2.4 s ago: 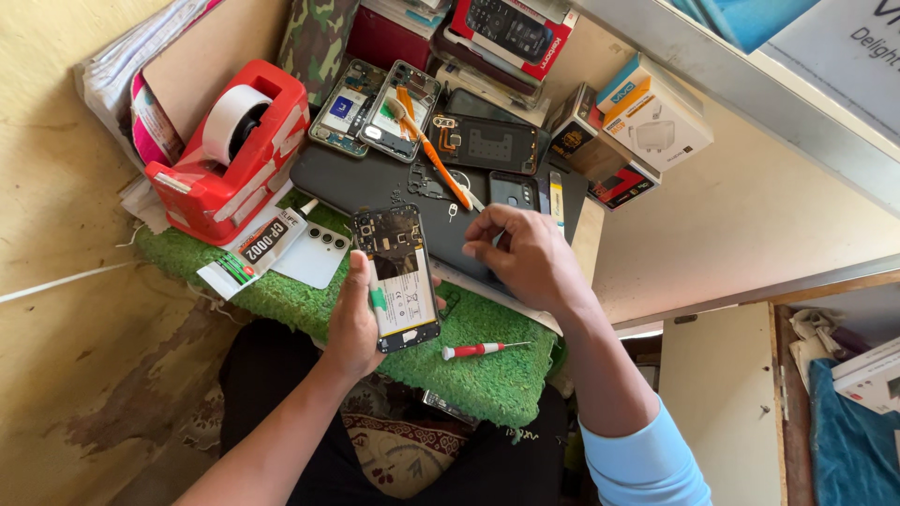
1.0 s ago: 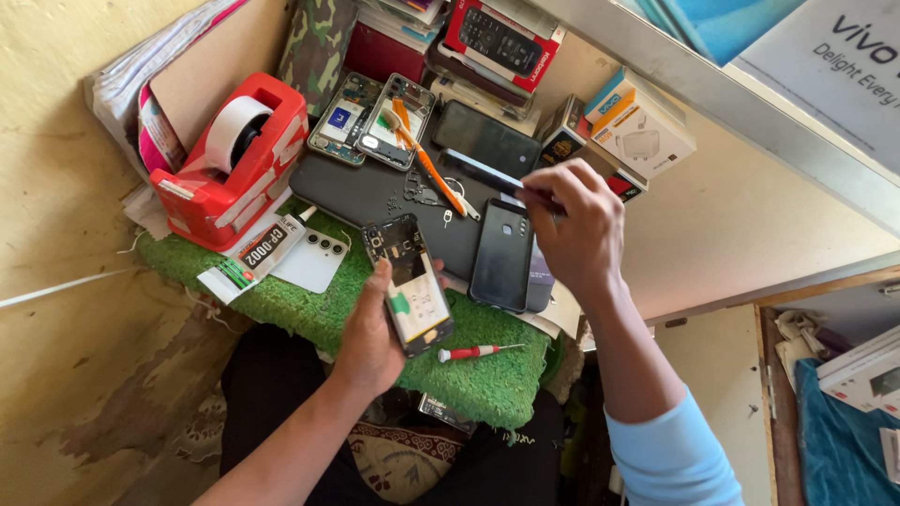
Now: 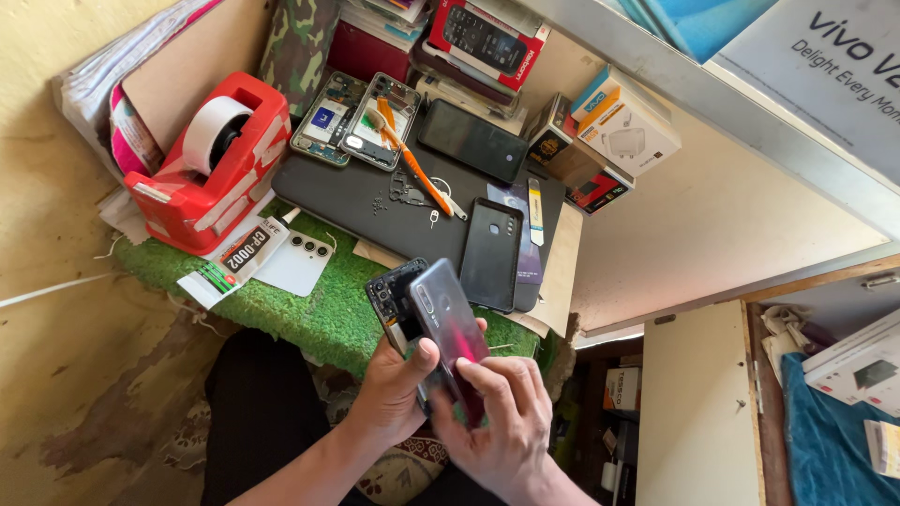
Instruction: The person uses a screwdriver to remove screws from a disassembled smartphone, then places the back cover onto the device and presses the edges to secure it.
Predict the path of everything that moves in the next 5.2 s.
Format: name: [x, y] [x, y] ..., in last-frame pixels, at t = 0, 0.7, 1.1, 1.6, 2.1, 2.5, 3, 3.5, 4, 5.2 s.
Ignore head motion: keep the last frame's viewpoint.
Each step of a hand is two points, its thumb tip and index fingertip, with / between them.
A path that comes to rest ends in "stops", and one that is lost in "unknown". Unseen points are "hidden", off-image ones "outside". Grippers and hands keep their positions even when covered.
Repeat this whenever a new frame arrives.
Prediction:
smartphone body: [401, 316] [443, 408] [458, 465] [463, 466] [464, 465] [465, 467] [470, 482] [463, 486] [447, 411] [459, 438]
black and red phone back cover: [453, 335] [470, 453] outside outside outside outside outside outside [484, 461] [459, 431]
left hand: [424, 343]/[454, 308] [427, 453]/[486, 404] outside/[490, 399] outside/[499, 397] outside/[503, 397] outside/[489, 397] outside/[503, 396] outside/[498, 394] outside/[465, 353] [490, 487]/[432, 336]
right hand: [441, 387]/[466, 359] [512, 418]/[508, 378] [499, 491]/[506, 458] outside/[508, 486] outside/[509, 493] outside/[503, 489] outside outside [530, 456]/[504, 407] [482, 405]/[494, 377]

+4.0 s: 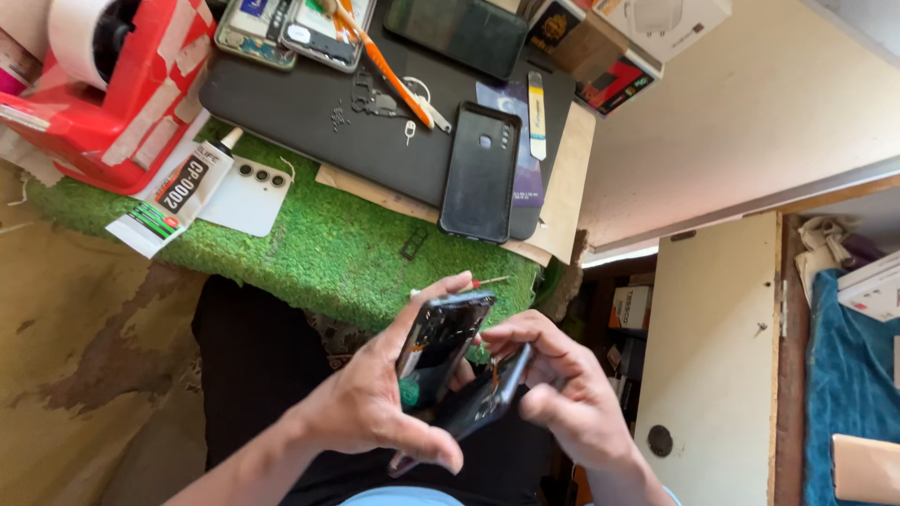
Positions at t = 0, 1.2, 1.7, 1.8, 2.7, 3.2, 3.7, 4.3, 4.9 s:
smartphone body: [439, 349] [455, 371] [447, 368] [446, 368] [442, 405] [435, 410] [422, 422] [416, 432] [404, 440]
black and red phone back cover: [478, 401] [454, 365] [434, 347] [434, 346] [433, 362] [434, 363] [428, 367] [427, 368] [417, 374]
left hand: [449, 465]/[459, 284] [487, 421]/[422, 266] [462, 393]/[436, 256] [462, 394]/[444, 254] [437, 417]/[460, 290] [442, 423]/[471, 293] [443, 421]/[476, 296] [433, 424]/[467, 304] [425, 442]/[473, 345]
right hand: [528, 396]/[501, 342] [480, 336]/[493, 305] [506, 324]/[511, 295] [497, 330]/[504, 298] [496, 363]/[499, 325] [491, 378]/[484, 348] [487, 381]/[484, 359] [491, 383]/[482, 370] [479, 395]/[474, 389]

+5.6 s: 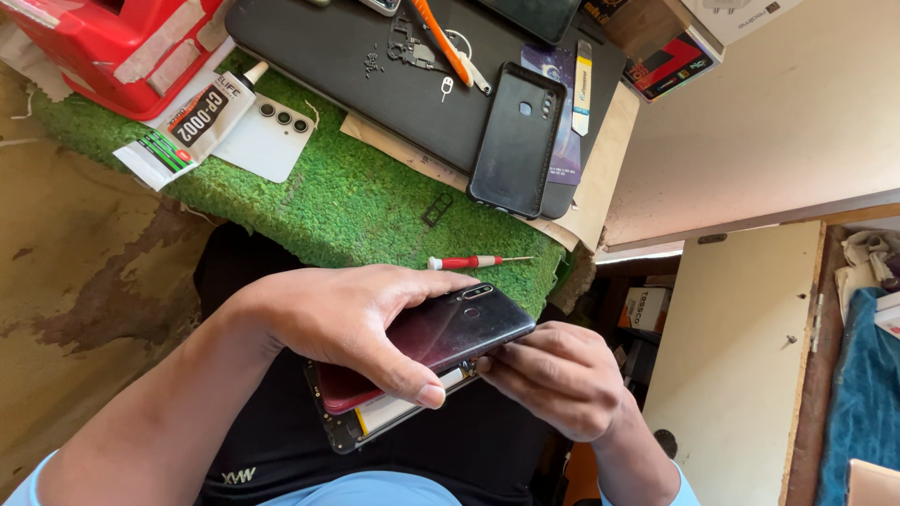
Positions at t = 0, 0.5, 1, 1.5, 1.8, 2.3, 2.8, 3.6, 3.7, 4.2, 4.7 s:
smartphone body: [401, 408] [403, 409] [402, 404] [399, 403] [432, 359] [478, 276] [450, 263] [455, 238] [455, 237] [456, 240] [451, 233]
black and red phone back cover: [429, 340] [430, 341] [433, 336] [431, 337] [440, 306] [480, 270] [459, 254] [462, 233] [463, 232] [462, 239] [467, 231]
left hand: [432, 404]/[479, 331] [437, 403]/[477, 335] [442, 393]/[478, 323] [434, 397]/[466, 290] [456, 361]/[497, 270] [458, 263]/[480, 232] [416, 259]/[442, 200] [452, 269]/[422, 173] [457, 272]/[422, 170] [460, 268]/[439, 183] [459, 259]/[449, 188]
right hand: [490, 371]/[485, 361] [486, 371]/[485, 358] [485, 367]/[479, 359] [491, 367]/[483, 351] [507, 314]/[532, 290] [510, 292]/[521, 238] [487, 277]/[492, 233] [472, 313]/[476, 238] [477, 313]/[475, 237] [482, 313]/[476, 240] [487, 306]/[484, 235]

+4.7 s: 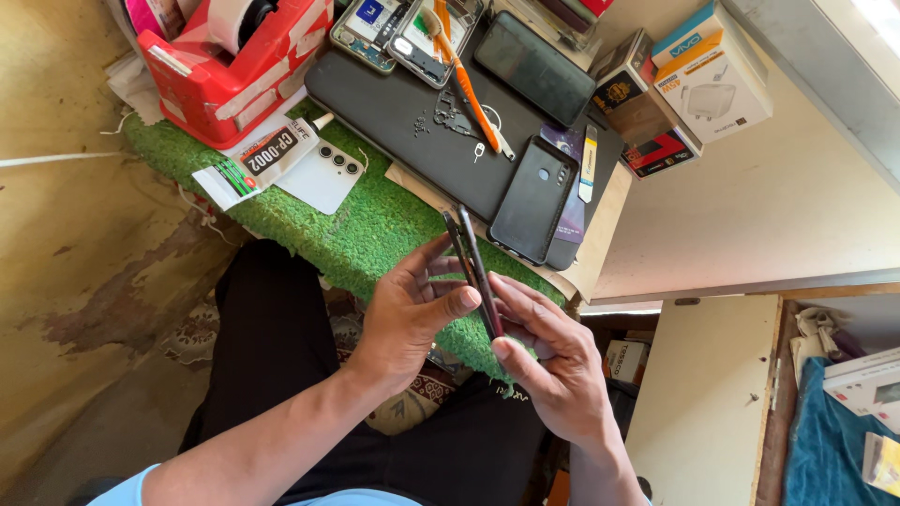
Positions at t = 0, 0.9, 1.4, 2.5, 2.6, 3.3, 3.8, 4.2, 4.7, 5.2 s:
smartphone body: [467, 275] [476, 294] [484, 287] [497, 290] [493, 286] [459, 285] [482, 358] [481, 368] [461, 324] [423, 282]
black and red phone back cover: [481, 275] [497, 280] [491, 287] [501, 290] [497, 286] hidden hidden hidden hidden hidden
printed screen protective film: hidden hidden hidden hidden hidden [457, 284] [484, 357] [486, 364] [468, 341] [558, 363]
left hand: [475, 299]/[465, 236] [479, 317]/[481, 240] [484, 325]/[476, 233] [499, 340]/[491, 237] [497, 332]/[484, 236] [397, 264]/[470, 250] [460, 318]/[518, 332] [466, 335]/[510, 345] [428, 285]/[491, 313] [380, 239]/[458, 267]
right hand: [495, 344]/[496, 280] [518, 345]/[510, 278] [501, 360]/[497, 288] [501, 364]/[505, 286] [502, 359]/[502, 281] [492, 334]/[475, 286] [536, 316]/[536, 279] [535, 316]/[539, 299] [498, 355]/[500, 349] [557, 318]/[570, 299]

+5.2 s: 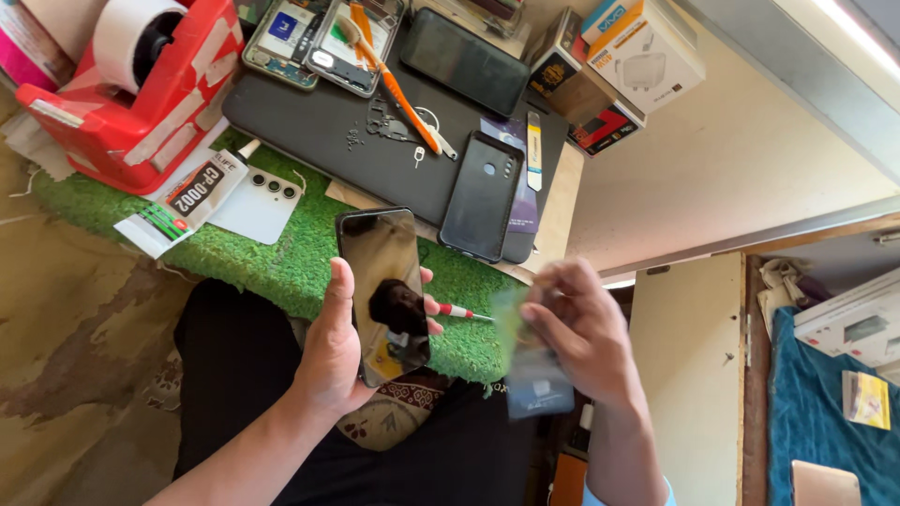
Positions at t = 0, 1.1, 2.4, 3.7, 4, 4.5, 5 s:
smartphone body: [384, 295] [426, 303] [435, 303] [439, 309] [449, 307] [461, 324] [457, 327]
printed screen protective film: [532, 354] [502, 314] stops
left hand: [331, 259]/[419, 273] [424, 307]/[418, 259] [442, 335]/[417, 242] [455, 347]/[421, 242] [448, 331]/[431, 255] [428, 306]/[452, 278] [428, 319]/[442, 273]
right hand: [528, 308]/[538, 287] [447, 353]/[466, 316] [456, 379]/[447, 303] [449, 373]/[468, 310] [461, 358]/[476, 306] [462, 381]/[447, 329] [458, 381]/[447, 332]

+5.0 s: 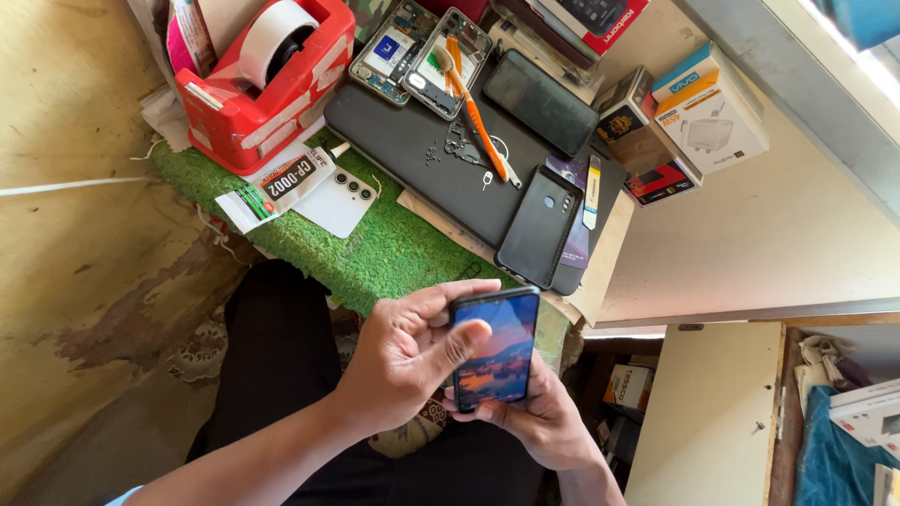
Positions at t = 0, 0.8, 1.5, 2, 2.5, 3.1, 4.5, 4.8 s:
smartphone body: [495, 349] [469, 348] [482, 375] [490, 363] [504, 360] [502, 378] [514, 363] [518, 362]
black and red phone back cover: hidden hidden [490, 366] [496, 358] [505, 353] [503, 372] [516, 358] [520, 356]
left hand: [478, 334]/[495, 293] [472, 323]/[475, 292] [479, 376]/[485, 356] [473, 363]/[483, 343] [480, 365]/[495, 343] [503, 389]/[509, 360] [500, 368]/[512, 344] [493, 360]/[510, 348]
right hand: [483, 403]/[479, 353] [492, 401]/[490, 363] [531, 379]/[524, 359] [542, 384]/[543, 355] [548, 373]/[550, 350] [525, 386]/[531, 365] [565, 369]/[555, 348] [567, 363]/[564, 350]

